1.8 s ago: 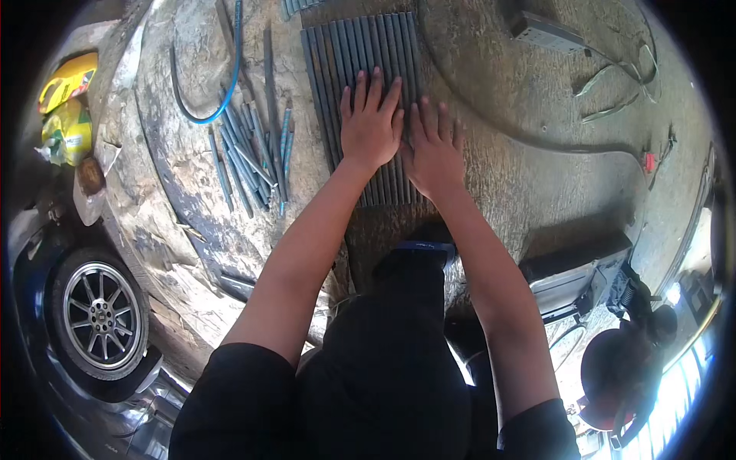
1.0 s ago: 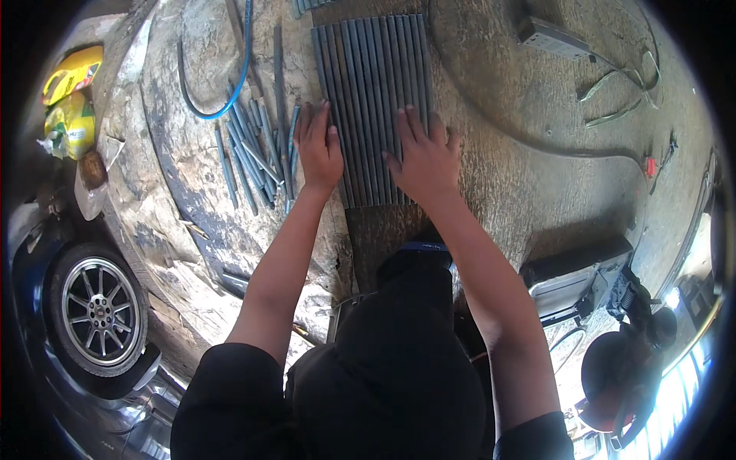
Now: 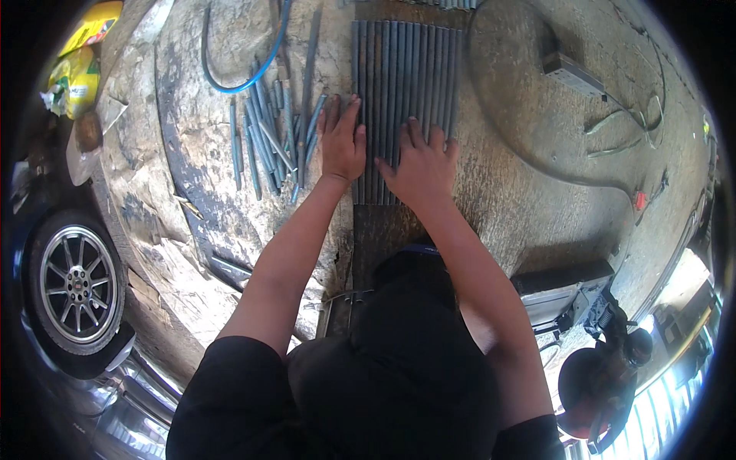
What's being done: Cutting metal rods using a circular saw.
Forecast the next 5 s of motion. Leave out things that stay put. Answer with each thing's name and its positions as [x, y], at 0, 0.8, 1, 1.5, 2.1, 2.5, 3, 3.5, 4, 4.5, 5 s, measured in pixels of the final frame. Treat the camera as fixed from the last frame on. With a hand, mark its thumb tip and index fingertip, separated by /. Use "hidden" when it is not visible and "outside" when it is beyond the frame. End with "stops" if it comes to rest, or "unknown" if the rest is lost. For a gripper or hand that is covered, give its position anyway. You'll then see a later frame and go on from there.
row of cut metal rods: [403, 109] [390, 105] [390, 105] [410, 122] [502, 269] hidden hidden hidden hidden hidden hidden
metal vise crank handle: hidden hidden hidden hidden [495, 332] [492, 325] [498, 348] [498, 348] [498, 348] [494, 349] [494, 358]
right hand: [386, 163]/[406, 126] [369, 167]/[381, 131] [369, 166]/[379, 131] [442, 165]/[454, 120] [497, 316]/[495, 298] [491, 310]/[490, 303] [477, 297]/[480, 293] [474, 307]/[475, 300] [468, 306]/[475, 299] [482, 316]/[483, 313] [484, 323]/[479, 322]

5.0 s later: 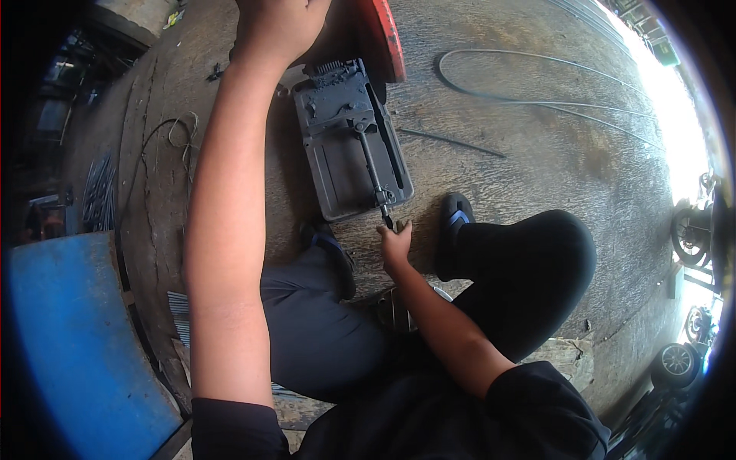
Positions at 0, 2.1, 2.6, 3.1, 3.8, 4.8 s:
long bent steel rod: [546, 103] [501, 92] [498, 87] [490, 84] [485, 76] [480, 69]
right hand: [380, 229]/[398, 220] [462, 107]/[460, 109] [445, 109]/[443, 113] [435, 111]/[435, 115] [420, 111]/[423, 114] [443, 126]/[446, 125]

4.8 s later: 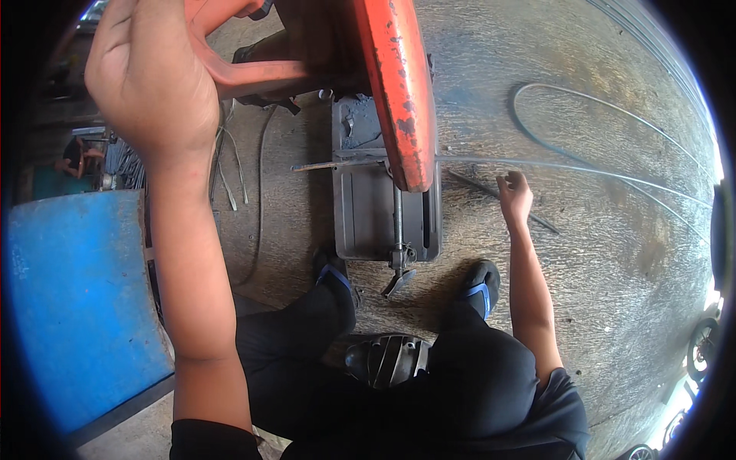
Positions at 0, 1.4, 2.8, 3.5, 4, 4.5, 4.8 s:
long bent steel rod: [558, 166] [558, 166] [587, 169] [606, 172] [588, 169] [583, 170] [590, 170]
short straight steel rod: [498, 195] [367, 178] [368, 165] stops
left hand: outside [346, 178]/[358, 175] [331, 164]/[337, 166] [331, 163]/[335, 167] [326, 164]/[330, 165] stops
right hand: [499, 177]/[504, 175] [412, 188]/[400, 178] [512, 155]/[513, 156] [525, 155]/[527, 155] [507, 155]/[509, 157] stops

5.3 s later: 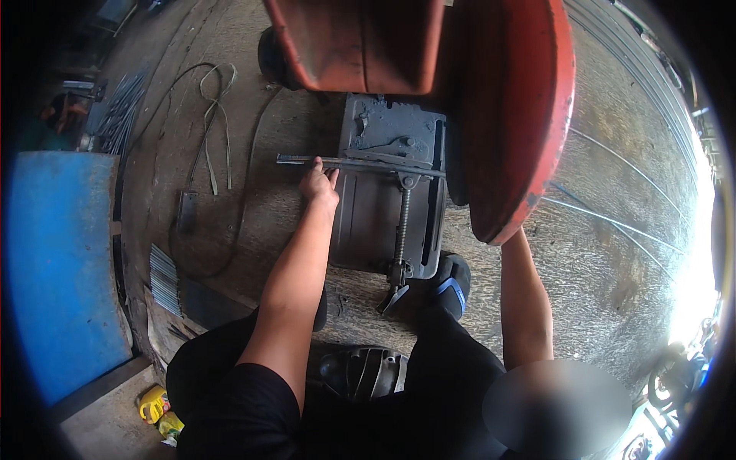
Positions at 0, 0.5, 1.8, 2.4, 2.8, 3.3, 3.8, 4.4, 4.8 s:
red circular chop saw: [437, 69] [437, 69] [437, 69] [439, 79] [422, 151] [414, 171] [411, 180] stops
long bent steel rod: [581, 209] [594, 214] [585, 227] stops
left hand: [318, 157]/[319, 160] [319, 159]/[319, 160] [323, 157]/[324, 160] [327, 156]/[329, 158] [324, 155]/[325, 160] [327, 152]/[331, 153] [337, 150]/[336, 152] stops
right hand: [505, 182]/[505, 184] [506, 182]/[505, 184] [580, 54]/[564, 51] outside [499, 139]/[534, 76] [478, 221]/[523, 168] [470, 231]/[515, 185] [465, 238]/[511, 194] [468, 237]/[515, 197]

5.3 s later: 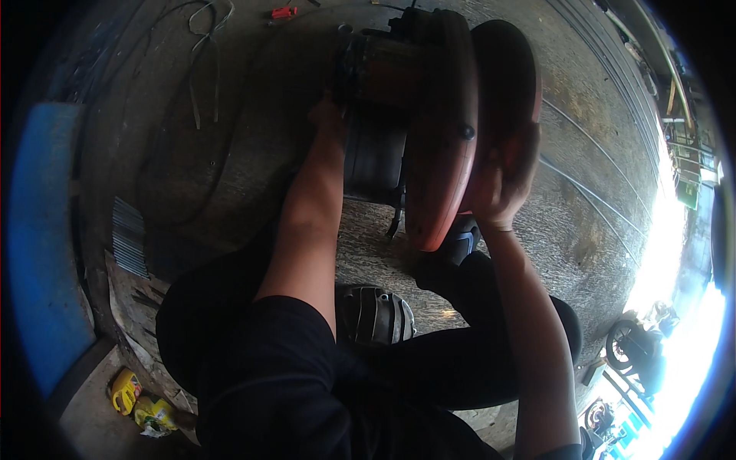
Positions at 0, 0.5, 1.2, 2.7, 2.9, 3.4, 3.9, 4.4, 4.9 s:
red circular chop saw: [443, 109] [424, 98] [433, 97] [438, 108] [437, 112] [441, 109] [442, 107] [437, 106] [433, 101]
short straight steel rod: hidden hidden hidden hidden hidden hidden hidden [275, 130] [256, 165]
left hand: [328, 85]/[334, 91] [330, 78]/[332, 82] [266, 94]/[266, 94] [321, 109]/[326, 92] [320, 112]/[325, 96] [328, 96]/[330, 91] [330, 95]/[330, 95] [294, 120]/[281, 118] [342, 187]/[341, 189]
right hand: [495, 154]/[531, 127] [479, 152]/[516, 119] [473, 154]/[506, 123] [490, 154]/[523, 128] [488, 157]/[520, 131] [494, 159]/[520, 132] [496, 158]/[522, 135] [493, 157]/[521, 132] [489, 148]/[520, 123]

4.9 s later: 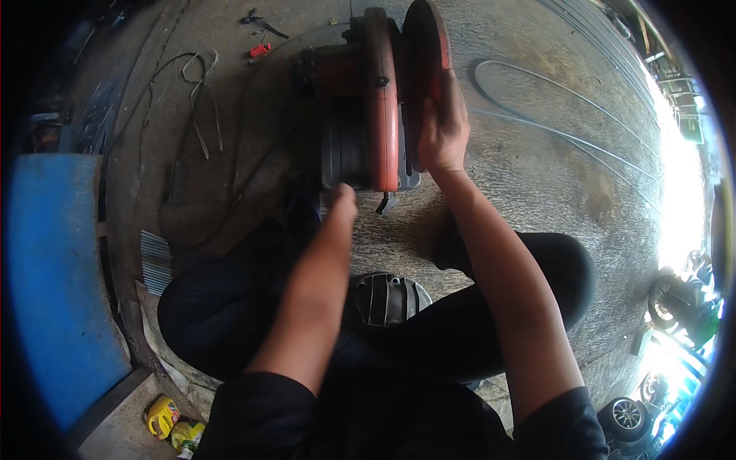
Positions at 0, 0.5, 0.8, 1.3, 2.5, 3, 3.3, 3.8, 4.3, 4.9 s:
left hand: [340, 188]/[341, 191] [379, 209]/[379, 205] [374, 200]/[382, 200] [378, 203]/[380, 205] [387, 196]/[392, 195] [368, 196]/[375, 202] [380, 199]/[381, 195] [361, 195]/[369, 198] [372, 193]/[378, 197] [378, 189]/[397, 192]

